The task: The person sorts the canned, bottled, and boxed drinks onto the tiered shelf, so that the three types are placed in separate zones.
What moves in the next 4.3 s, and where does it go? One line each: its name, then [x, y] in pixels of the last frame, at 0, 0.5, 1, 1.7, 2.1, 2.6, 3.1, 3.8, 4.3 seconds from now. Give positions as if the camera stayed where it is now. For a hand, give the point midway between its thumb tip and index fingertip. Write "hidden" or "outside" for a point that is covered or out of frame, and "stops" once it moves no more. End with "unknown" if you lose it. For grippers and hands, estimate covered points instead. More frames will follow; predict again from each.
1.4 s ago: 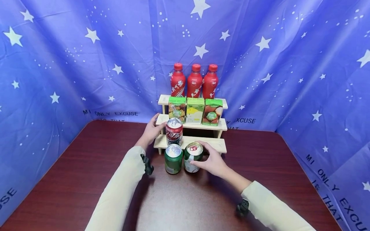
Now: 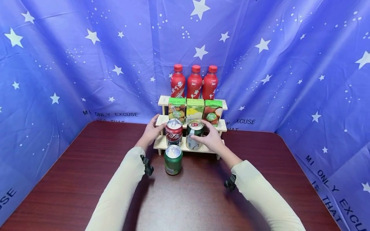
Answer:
green can with silver top: [173, 160] [173, 160] [173, 160] [173, 160] [173, 160] [173, 160] [173, 159] [180, 159] [202, 153]
right hand: [198, 128] [197, 128] [196, 128] [201, 143] [193, 155] [179, 159] [174, 157] [181, 156] [205, 149]

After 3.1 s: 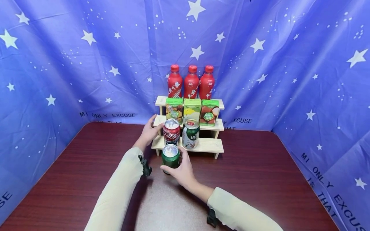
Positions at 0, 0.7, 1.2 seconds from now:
green can with silver top: [171, 159] [178, 159] [199, 152]
right hand: [171, 157] [179, 155] [203, 148]

